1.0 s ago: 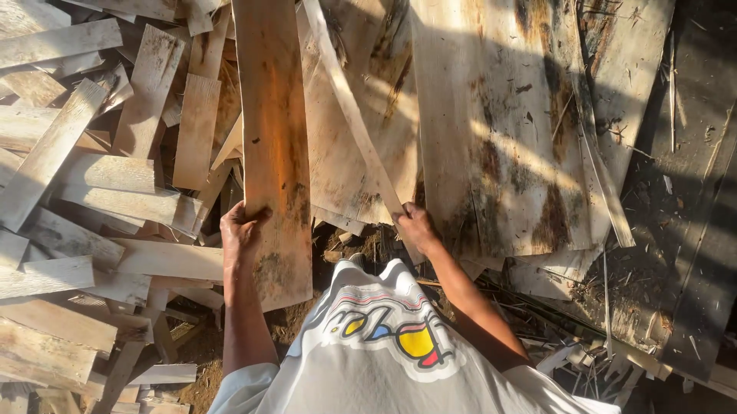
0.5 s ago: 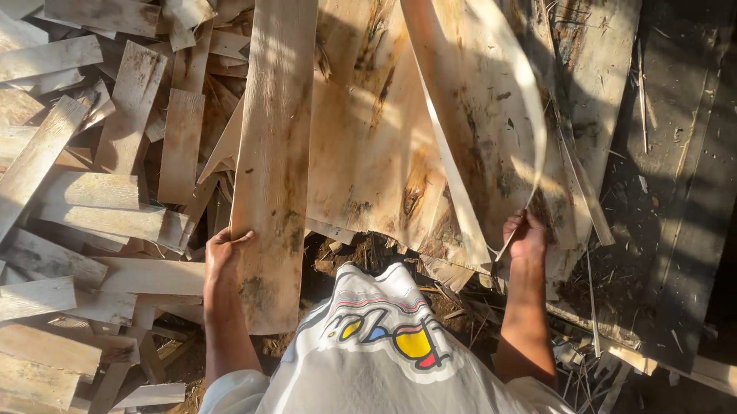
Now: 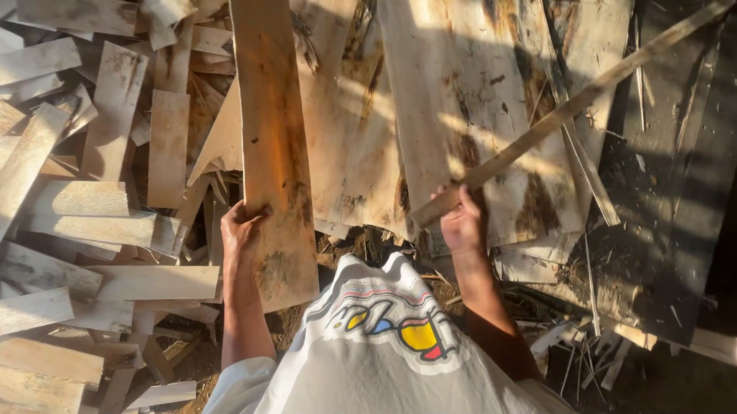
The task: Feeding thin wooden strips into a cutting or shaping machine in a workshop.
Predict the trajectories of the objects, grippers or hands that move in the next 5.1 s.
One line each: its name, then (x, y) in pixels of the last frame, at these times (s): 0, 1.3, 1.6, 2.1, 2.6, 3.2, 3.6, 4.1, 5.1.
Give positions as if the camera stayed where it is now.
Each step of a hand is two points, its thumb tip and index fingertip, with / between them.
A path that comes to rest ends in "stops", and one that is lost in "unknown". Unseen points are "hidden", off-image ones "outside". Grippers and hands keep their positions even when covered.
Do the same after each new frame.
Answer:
wide wood veneer strip: (274, 149) (457, 141) (479, 169) (597, 233) (652, 231) (704, 263) (696, 265) (687, 258) (701, 260)
long narrow wood offcut: (570, 109) outside stops
left hand: (271, 211)/(267, 202) (428, 209)/(429, 199) (447, 238)/(444, 234) (549, 324)/(546, 301) (583, 346)/(581, 327) (616, 368)/(608, 342) (622, 376)/(614, 361) (610, 358)/(610, 348) (645, 336)/(637, 297)
right hand: (462, 187)/(460, 181) (477, 262)/(465, 253) (481, 299)/(485, 273) (568, 383)/(575, 340) (602, 359)/(598, 335) outside outside outside outside

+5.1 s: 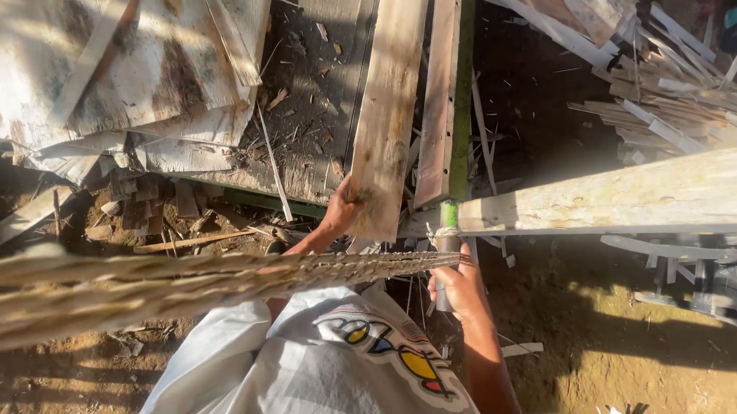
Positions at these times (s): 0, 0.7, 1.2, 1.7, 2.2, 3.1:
wide wood veneer strip: (388, 115) (389, 120) (366, 114) (348, 101) (364, 68) (391, 138)
green cutter blade lever with handle: (449, 109) (444, 127) (427, 125) (428, 105) (441, 101) (447, 101)
left hand: (364, 205)/(357, 171) (368, 184)/(363, 156) (339, 189)/(332, 158) (362, 219)/(341, 174) (339, 198)/(337, 164) (348, 277)/(343, 239)
right hand: (431, 263)/(442, 243) (423, 262)/(434, 249) (406, 265)/(416, 252) (404, 259)/(415, 253) (417, 270)/(425, 263) (429, 282)/(433, 270)

